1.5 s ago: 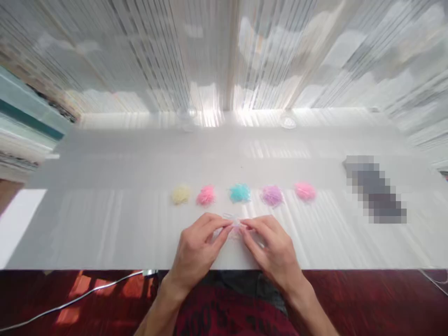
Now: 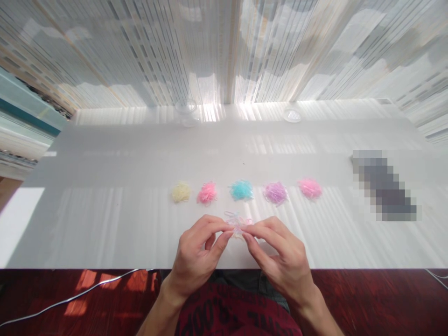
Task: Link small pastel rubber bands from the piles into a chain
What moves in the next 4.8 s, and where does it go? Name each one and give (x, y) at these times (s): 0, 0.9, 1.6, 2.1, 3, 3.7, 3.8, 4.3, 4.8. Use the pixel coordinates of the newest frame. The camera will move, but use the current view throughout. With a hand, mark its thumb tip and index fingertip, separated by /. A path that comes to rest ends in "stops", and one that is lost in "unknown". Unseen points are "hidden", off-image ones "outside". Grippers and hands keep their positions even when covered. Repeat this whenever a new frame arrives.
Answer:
purple rubber band: (237, 229) (277, 205) hidden hidden hidden hidden hidden hidden hidden
yellow rubber band: hidden hidden hidden (241, 221) (199, 203) (178, 191) hidden hidden hidden
left hand: (230, 233)/(234, 231) (226, 229)/(231, 223) (234, 230)/(237, 220) (237, 229)/(240, 226) (194, 208)/(197, 207) (174, 197)/(178, 193) (204, 213)/(209, 207) (234, 223)/(237, 217) (236, 225)/(241, 219)
right hand: (247, 234)/(242, 231) (281, 211)/(278, 209) (246, 227)/(242, 225) (245, 225)/(242, 224) (245, 228)/(242, 222) (247, 224)/(244, 226) (248, 224)/(245, 227) (249, 223)/(244, 224) (251, 224)/(247, 226)

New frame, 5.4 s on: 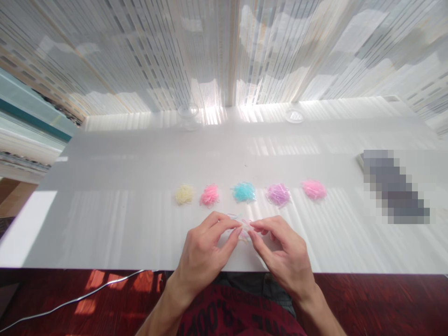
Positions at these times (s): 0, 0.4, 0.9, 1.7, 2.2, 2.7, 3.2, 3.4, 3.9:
yellow rubber band: (245, 226) (205, 200) (181, 187) hidden hidden hidden hidden hidden hidden
yellow rubber band: hidden hidden hidden (247, 229) (179, 186) hidden hidden hidden hidden
left hand: (237, 230)/(243, 228) (197, 206)/(201, 204) (175, 191)/(178, 186) (242, 237)/(248, 233) (175, 187)/(177, 185) (194, 208)/(197, 203) (227, 219)/(232, 215) (225, 220)/(231, 219) (228, 224)/(234, 224)
right hand: (252, 231)/(251, 228) (256, 230)/(252, 231) (253, 229)/(250, 232) (253, 234)/(250, 232) (255, 232)/(251, 233) (264, 226)/(258, 225) (257, 225)/(251, 220) (257, 227)/(251, 221) (250, 223)/(235, 211)

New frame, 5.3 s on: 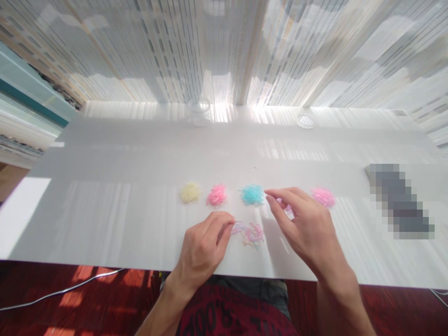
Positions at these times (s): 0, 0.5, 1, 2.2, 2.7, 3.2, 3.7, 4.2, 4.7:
light pink rubber band: hidden (244, 228) (253, 227) (331, 198) hidden hidden hidden hidden hidden
purple rubber band: hidden hidden hidden hidden hidden hidden (245, 235) (248, 232) (296, 205)
left hand: (229, 225)/(235, 223) (236, 233)/(242, 229) (243, 232)/(247, 230) (237, 228)/(240, 227) (230, 236)/(233, 224) (231, 235)/(236, 234) (235, 239)/(244, 235) (236, 238)/(243, 233) (233, 244)/(238, 239)
right hand: (269, 200)/(263, 197) (253, 234)/(247, 233) (262, 234)/(256, 234) (336, 202)/(334, 198) (284, 233)/(278, 228) (261, 244)/(256, 229) (254, 240)/(247, 236) (256, 238)/(253, 238) (302, 213)/(300, 211)

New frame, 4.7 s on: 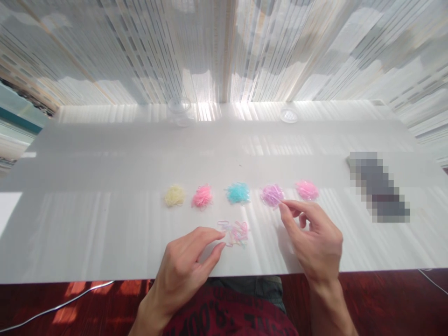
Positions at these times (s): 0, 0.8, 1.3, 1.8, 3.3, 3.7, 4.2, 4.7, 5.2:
light pink rubber band: hidden hidden hidden (230, 241) (292, 192) hidden hidden hidden hidden
bright pink rubber band: hidden hidden hidden hidden hidden hidden (225, 241) (228, 239) (197, 189)
left hand: (218, 245)/(223, 239) (218, 243)/(222, 246) (215, 243)/(219, 246) (221, 245)/(226, 244) (213, 242)/(217, 241) (215, 234)/(217, 227) (216, 241)/(219, 244) (215, 242)/(219, 241) (192, 189)/(193, 188)
right hand: (284, 208)/(283, 206) (278, 211)/(276, 207) (286, 196)/(285, 193) (238, 247)/(232, 238) (294, 198)/(291, 197) (253, 238)/(248, 233) (238, 246)/(235, 237) (240, 244)/(234, 237) (248, 230)/(243, 229)

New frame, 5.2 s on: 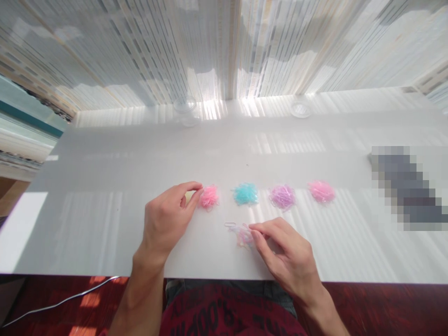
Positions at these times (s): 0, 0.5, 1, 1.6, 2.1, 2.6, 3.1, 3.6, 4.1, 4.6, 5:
turquoise rubber band: (230, 225) (230, 225) (234, 227) (240, 227) (257, 192) hidden hidden hidden hidden hidden hidden
light pink rubber band: hidden hidden hidden hidden hidden hidden (235, 234) (241, 234) (250, 232) (319, 198) (315, 199)
left hand: (198, 190)/(199, 189) (206, 215)/(209, 209) (226, 227)/(228, 229) (228, 234)/(233, 235) (225, 232)/(229, 232) (223, 234)/(227, 234) (224, 238)/(228, 237) (227, 238)/(231, 238) (228, 238)/(232, 238) (222, 235)/(225, 233) (222, 234)/(225, 234)
right hand: (256, 233)/(250, 232) (260, 231)/(252, 231) (257, 231)/(250, 230) (249, 234)/(241, 230) (263, 193)/(261, 192) (260, 212)/(256, 209) (242, 240)/(237, 236) (249, 241)/(243, 239) (259, 237)/(254, 237) (324, 202)/(323, 198) (320, 203)/(319, 201)

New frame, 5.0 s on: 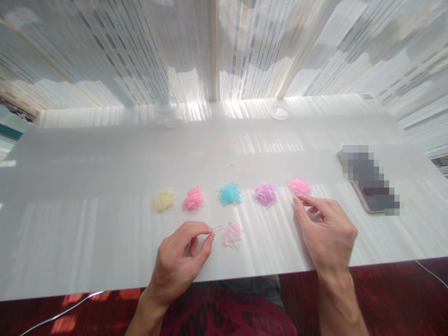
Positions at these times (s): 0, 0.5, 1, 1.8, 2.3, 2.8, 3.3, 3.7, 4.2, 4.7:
light pink rubber band: hidden hidden hidden (221, 239) (229, 229) (286, 198) (286, 201) (287, 201) (291, 202) (301, 194)
left hand: (207, 236)/(210, 235) (211, 234)/(213, 230) (207, 232)/(211, 233) (212, 243)/(215, 241) (211, 240)/(213, 236) (211, 242)/(215, 238) (212, 241)/(216, 239) stops
right hand: (298, 199)/(297, 197) (256, 207)/(254, 205) (268, 199)/(270, 197) (231, 242)/(225, 240) (237, 234)/(231, 232) (290, 202)/(289, 198) (294, 207)/(292, 206) (294, 207)/(292, 206) (294, 207)/(294, 206) (303, 199)/(304, 198)

